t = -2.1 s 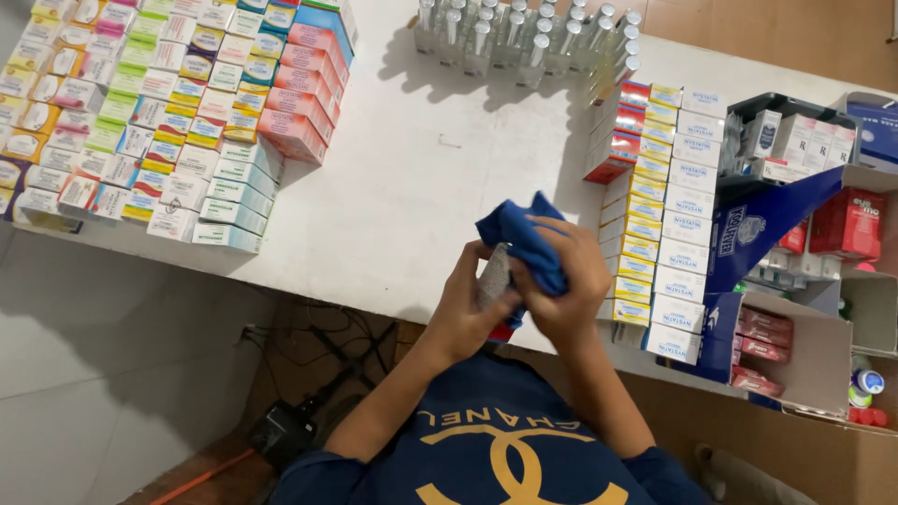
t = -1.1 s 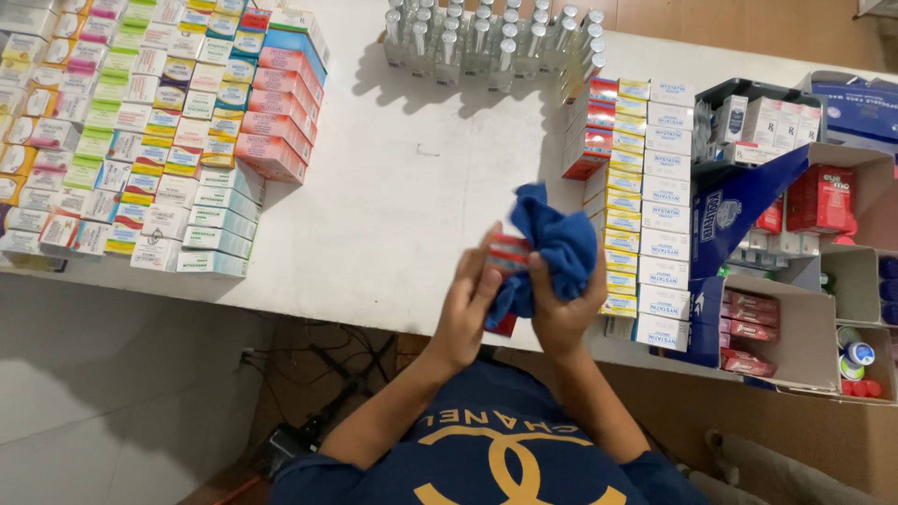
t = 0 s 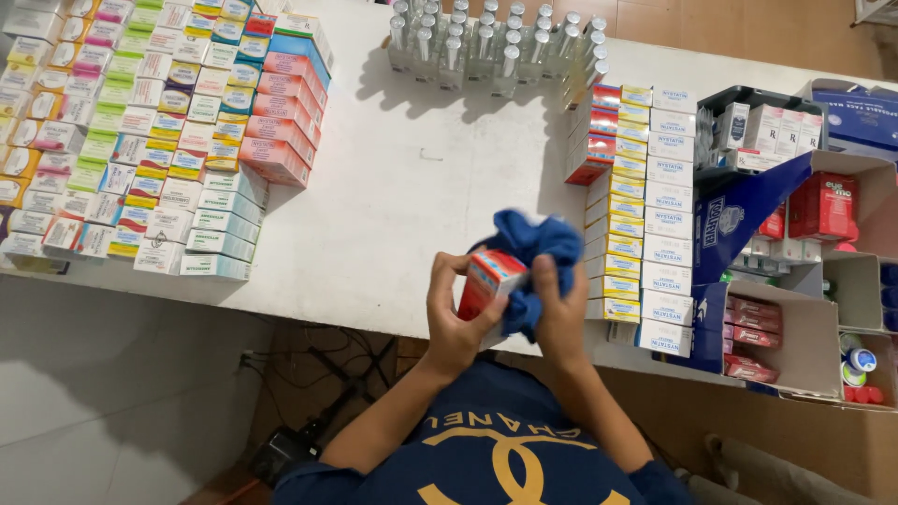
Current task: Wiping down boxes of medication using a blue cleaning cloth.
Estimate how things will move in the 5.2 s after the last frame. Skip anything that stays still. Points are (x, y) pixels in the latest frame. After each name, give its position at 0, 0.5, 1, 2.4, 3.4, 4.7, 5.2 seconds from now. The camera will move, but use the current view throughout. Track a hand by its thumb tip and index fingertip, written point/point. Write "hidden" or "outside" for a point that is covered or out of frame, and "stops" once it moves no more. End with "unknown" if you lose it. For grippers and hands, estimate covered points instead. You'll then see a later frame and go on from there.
blue cleaning cloth: (540, 255) (511, 248) (511, 285) (514, 281) (515, 270) (386, 283) (473, 279)
red medicine box: (490, 290) (474, 289) (445, 251) (555, 216) (590, 182) (583, 185) (583, 185)
pink medicine box: (275, 161) (275, 161) (275, 161) (275, 161) (275, 161) (262, 176) (385, 237)
left hand: (510, 296)/(482, 263) (461, 280)/(455, 225) (397, 252)/(434, 222) (567, 237)/(553, 195) (585, 204)/(572, 173) (270, 182)/(266, 167) (368, 230)/(356, 231)
right hand: (534, 259)/(532, 267) (507, 254)/(508, 262) (476, 305)/(490, 303) (497, 284)/(512, 268) (498, 276)/(513, 266) (383, 308)/(369, 281) (470, 277)/(473, 259)

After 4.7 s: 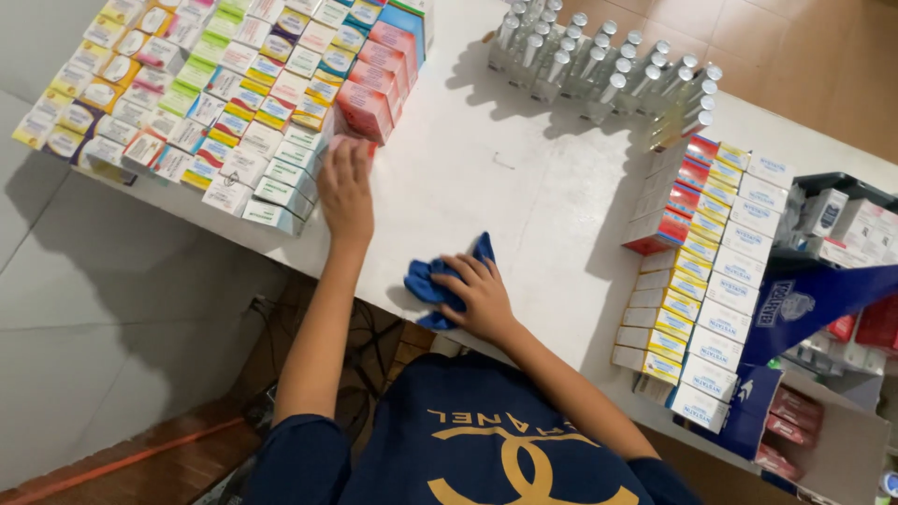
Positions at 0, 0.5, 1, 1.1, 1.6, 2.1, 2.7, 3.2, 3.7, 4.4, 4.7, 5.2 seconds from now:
blue cleaning cloth: (446, 282) (536, 302) (583, 288) (630, 286) (597, 290) (587, 306) (607, 281) (606, 291) (600, 281) (550, 338) (579, 313) (566, 329)
pink medicine box: (352, 147) (460, 239) (539, 279) (555, 287) (539, 269) (546, 275) (538, 302) (551, 313) (542, 303) (511, 282) (540, 297) (542, 279)
left hand: (365, 158)/(365, 142) (458, 234)/(441, 229) (570, 316)/(539, 259) (586, 325)/(547, 269) (536, 289)/(521, 247) (529, 290)/(498, 260) (537, 300)/(572, 248) (560, 315)/(576, 284) (546, 300)/(554, 260) (488, 285)/(500, 243) (583, 321)/(541, 286) (570, 305)/(540, 239)
right hand: (437, 306)/(430, 277) (533, 300)/(542, 283) (565, 302)/(573, 282) (618, 293)/(628, 275) (584, 301)/(591, 294) (624, 301)/(611, 281) (591, 308)/(595, 288) (600, 309)/(610, 281) (591, 292)/(604, 274) (536, 332)/(540, 343) (593, 291)/(583, 310) (617, 295)/(578, 287)

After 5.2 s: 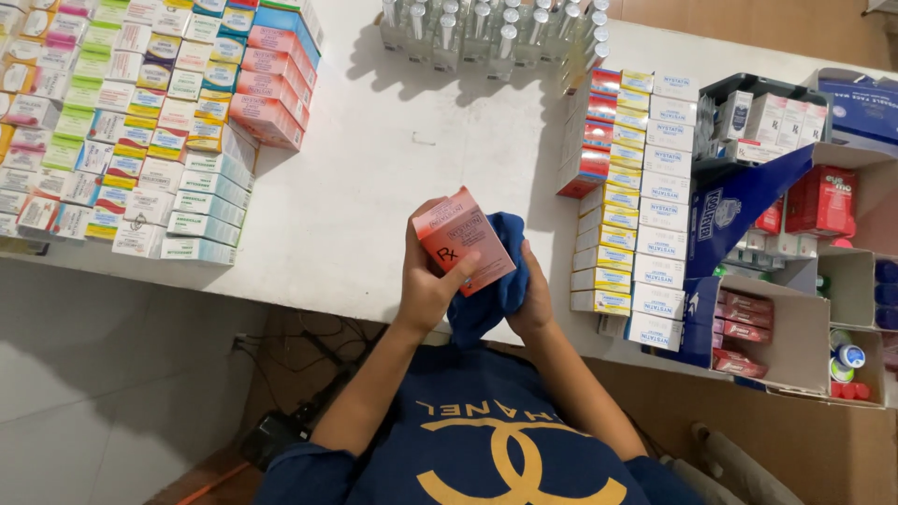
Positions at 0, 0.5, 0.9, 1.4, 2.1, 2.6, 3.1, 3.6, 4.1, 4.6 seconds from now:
blue cleaning cloth: (494, 285) (490, 279) (511, 287) (511, 284) (359, 272) (471, 247) (450, 220) (475, 223) (499, 251) (476, 254)
pink medicine box: (463, 243) (473, 207) (569, 205) (577, 195) stops
pink medicine box: (267, 121) (267, 121) (267, 121) (267, 121) (274, 134) (352, 195) (412, 220) (436, 233) (434, 240) (406, 239)
left hand: (479, 258)/(437, 201) (482, 225)/(462, 190) (565, 219)/(549, 193) (563, 213)/(548, 167) (270, 135)/(257, 108) (323, 198)/(307, 184) (381, 233)/(387, 209) (436, 252)/(413, 204) (414, 266)/(416, 219) (390, 230)/(360, 181)
right hand: (532, 240)/(496, 241) (468, 306)/(474, 279) (459, 303)/(474, 290) (465, 298)/(479, 283) (363, 305)/(358, 275) (469, 258)/(476, 245) (446, 243)/(443, 216) (473, 246)/(475, 219) (485, 249)/(484, 215) (464, 267)/(468, 246)

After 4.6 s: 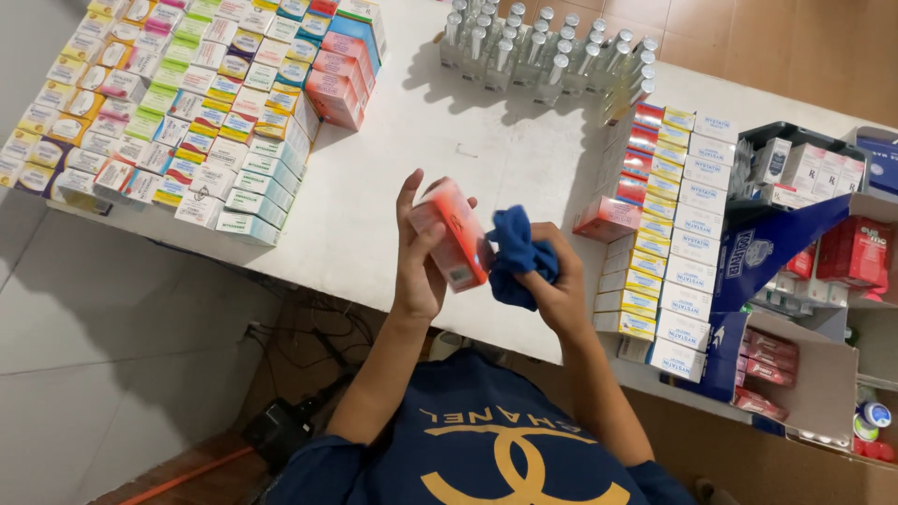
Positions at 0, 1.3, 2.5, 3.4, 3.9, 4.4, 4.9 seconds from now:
blue cleaning cloth: (519, 257) (531, 247) (563, 268) (587, 289) (607, 265) (592, 264) (524, 312)
pink medicine box: (452, 234) (497, 288) (540, 262) (551, 253) (564, 288) (558, 262) (591, 230)
left hand: (445, 220)/(419, 173) (518, 316)/(506, 272) (554, 286)/(541, 235) (570, 283)/(529, 216) (559, 286)/(581, 252) (590, 295)/(565, 238) (596, 251)/(580, 212)
right hand: (506, 268)/(513, 248) (518, 247)/(530, 222) (580, 255)/(568, 251) (580, 283)/(585, 268) (604, 275)/(601, 263) (595, 276)/(585, 262) (520, 304)/(534, 287)

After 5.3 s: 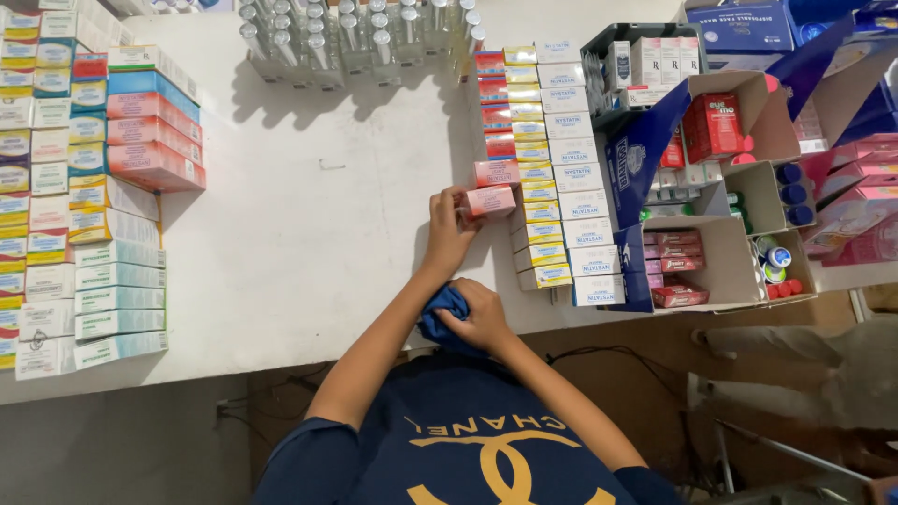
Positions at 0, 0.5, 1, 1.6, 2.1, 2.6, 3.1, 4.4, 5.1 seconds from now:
blue cleaning cloth: (445, 314) (444, 312) (425, 313) (323, 311) (335, 321) (420, 276) (440, 274) (459, 270) (450, 270)
pink medicine box: (156, 166) (156, 166) (156, 166) (150, 173) (286, 219) (386, 284) (402, 273) (411, 267) (416, 278)
left hand: (487, 222)/(464, 192) (488, 222)/(462, 196) (457, 234)/(434, 205) (170, 196)/(135, 159) (274, 230)/(239, 227) (358, 290)/(365, 267) (397, 290)/(380, 258) (408, 289)/(386, 249) (397, 279)/(415, 264)
right hand: (436, 310)/(446, 289) (436, 306)/(448, 286) (423, 315)/(429, 292) (329, 318)/(319, 294) (347, 344)/(328, 317) (421, 278)/(421, 250) (441, 276)/(443, 253) (441, 286)/(454, 240) (451, 265)/(443, 245)

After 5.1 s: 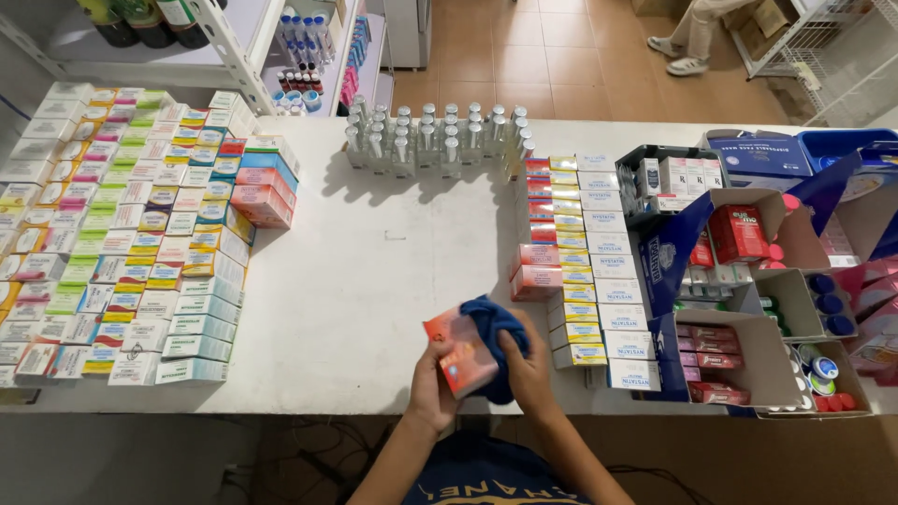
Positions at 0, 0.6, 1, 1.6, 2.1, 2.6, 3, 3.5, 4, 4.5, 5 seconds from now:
blue cleaning cloth: (498, 341) (476, 368) (488, 339) (493, 335) (504, 339) (506, 346) (481, 365) (469, 335) (497, 352) (497, 388) (495, 382)
pink medicine box: (462, 351) (456, 352) (468, 367) (482, 382) (477, 365) (474, 345) (455, 336) (458, 334) (476, 366) (538, 315) (540, 307)
left hand: (447, 346)/(463, 337) (439, 330)/(445, 309) (423, 342)/(468, 314) (481, 349)/(478, 376) (440, 348)/(474, 328) (488, 359)/(446, 310) (462, 345)/(438, 298) (451, 333)/(453, 323) (486, 373)/(480, 342) (529, 335)/(527, 304) (522, 324)/(511, 293)
right hand: (500, 335)/(493, 318) (478, 365)/(475, 338) (483, 336)/(489, 311) (490, 337)/(493, 323) (519, 332)/(500, 320) (517, 341)/(505, 330) (477, 369)/(481, 355) (469, 352)/(464, 333) (515, 333)/(502, 334) (489, 376)/(499, 371) (489, 372)/(497, 367)

